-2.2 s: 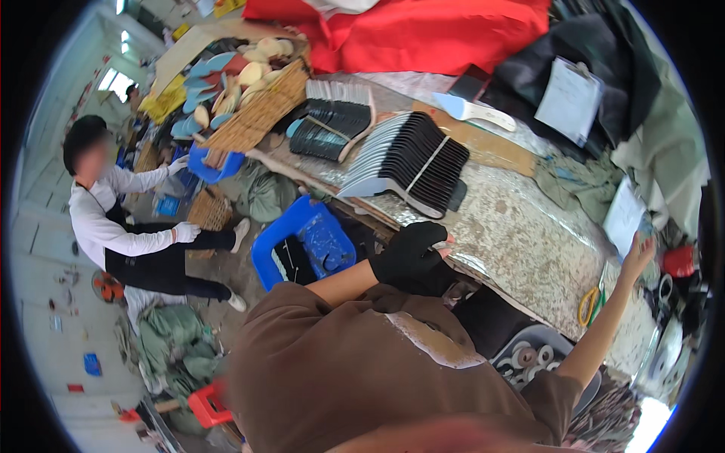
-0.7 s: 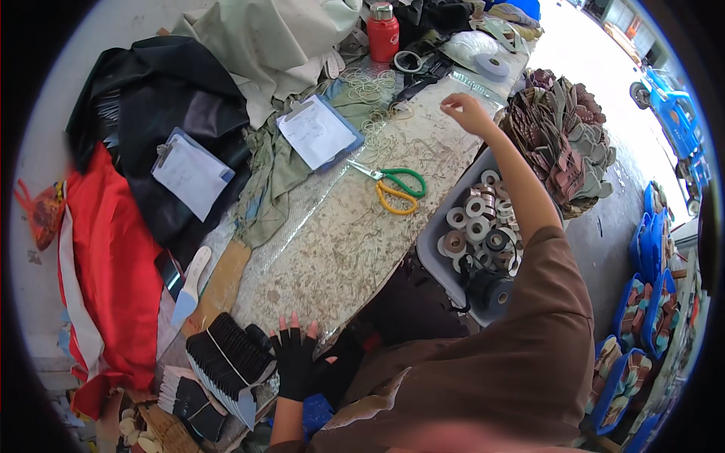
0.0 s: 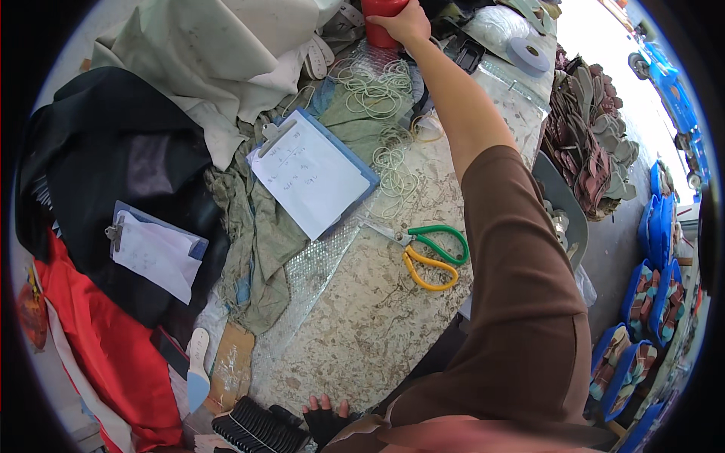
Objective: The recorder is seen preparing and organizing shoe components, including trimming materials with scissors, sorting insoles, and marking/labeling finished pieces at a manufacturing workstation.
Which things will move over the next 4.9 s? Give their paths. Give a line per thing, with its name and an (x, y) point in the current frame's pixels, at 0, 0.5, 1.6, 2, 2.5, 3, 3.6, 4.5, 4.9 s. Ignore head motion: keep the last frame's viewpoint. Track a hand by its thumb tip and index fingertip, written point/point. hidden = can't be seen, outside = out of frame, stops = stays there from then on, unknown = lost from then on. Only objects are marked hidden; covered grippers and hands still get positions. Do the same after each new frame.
banded stack of black and light-blue insoles: (258, 430) (258, 430) (258, 430) (258, 430) (258, 430) (256, 404) (292, 439) (245, 432) (235, 412)
light-grey marker pen: hidden hidden hidden hidden (410, 221) (235, 387) (269, 408) (271, 442) (281, 413)
red thermos flask: (383, 19) (368, 20) stops
left hand: (350, 415)/(342, 402) (348, 416)/(342, 401) (353, 413)/(349, 399) (366, 410)/(348, 389) outside (287, 442)/(249, 448) outside outside/(209, 436) (194, 437)/(185, 424)
right hand: (369, 16)/(400, 4) outside (419, 16)/(425, 20) (434, 11)/(432, 15) (373, 237)/(362, 223) (241, 402)/(227, 384) (266, 423)/(264, 406) (293, 452)/(270, 452) (295, 436)/(265, 412)

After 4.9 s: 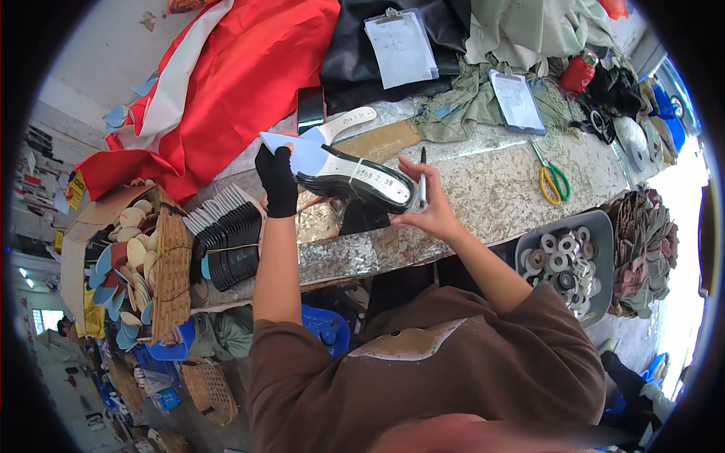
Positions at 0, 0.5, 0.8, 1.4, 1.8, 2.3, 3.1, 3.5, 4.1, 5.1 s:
banded stack of black and light-blue insoles: (342, 173) (342, 164) (341, 179) (343, 194) (347, 201) stops
light-grey marker pen: (423, 179) (426, 164) (453, 161) (369, 171) (333, 186) (357, 196) (341, 196) (343, 195) (346, 194) (354, 189)
left hand: (291, 148)/(293, 136) (291, 160)/(266, 153) (311, 181)/(293, 145) (271, 211)/(305, 175) (275, 227)/(319, 188) (272, 226)/(318, 189) (272, 232)/(312, 201) (275, 231)/(312, 200) (274, 232)/(311, 194) (273, 231)/(314, 188)
right hand: (391, 220)/(409, 169) (404, 179)/(418, 162) (432, 167)/(428, 155) (310, 161)/(309, 174) (316, 172)/(322, 196) (315, 183)/(321, 202) (291, 199)/(309, 206) (295, 197)/(313, 206) (296, 191)/(316, 202) (307, 183)/(324, 196)

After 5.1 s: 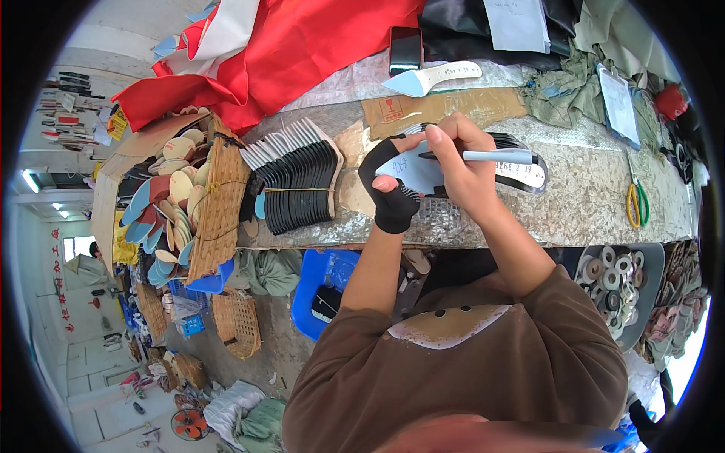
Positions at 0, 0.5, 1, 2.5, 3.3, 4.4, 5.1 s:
light-grey marker pen: (479, 156) (472, 156) (472, 156) (511, 178) (491, 174) (494, 179) (505, 186)
right hand: (425, 134)/(439, 153) (415, 139)/(434, 158) (417, 136)/(434, 155) (467, 154)/(479, 158) (458, 155)/(471, 162) (461, 158)/(479, 165) (470, 160)/(483, 168)

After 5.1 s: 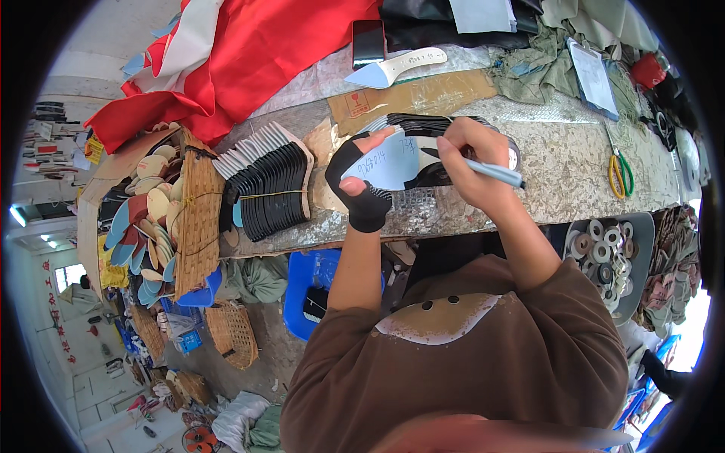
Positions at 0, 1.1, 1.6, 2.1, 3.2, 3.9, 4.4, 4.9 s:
banded stack of black and light-blue insoles: (424, 151) (426, 150) (424, 151) (427, 150) (412, 188) (272, 177) (275, 205) (275, 205)
light-grey marker pen: (476, 168) (460, 185) (466, 186) (470, 181) (460, 155) (332, 158) (518, 124) (526, 131)
left hand: (340, 190)/(381, 137) (337, 192)/(380, 137) (337, 194)/(382, 138) (342, 191)/(384, 136) (442, 233)/(446, 228) (246, 209)/(219, 195) (303, 275)/(279, 267) (348, 279)/(331, 266)
right hand: (437, 145)/(451, 152) (422, 169)/(438, 173) (426, 167)/(443, 174) (430, 159)/(445, 168) (443, 156)/(446, 125) (324, 159)/(296, 136) (524, 116)/(507, 99) (523, 135)/(517, 113)

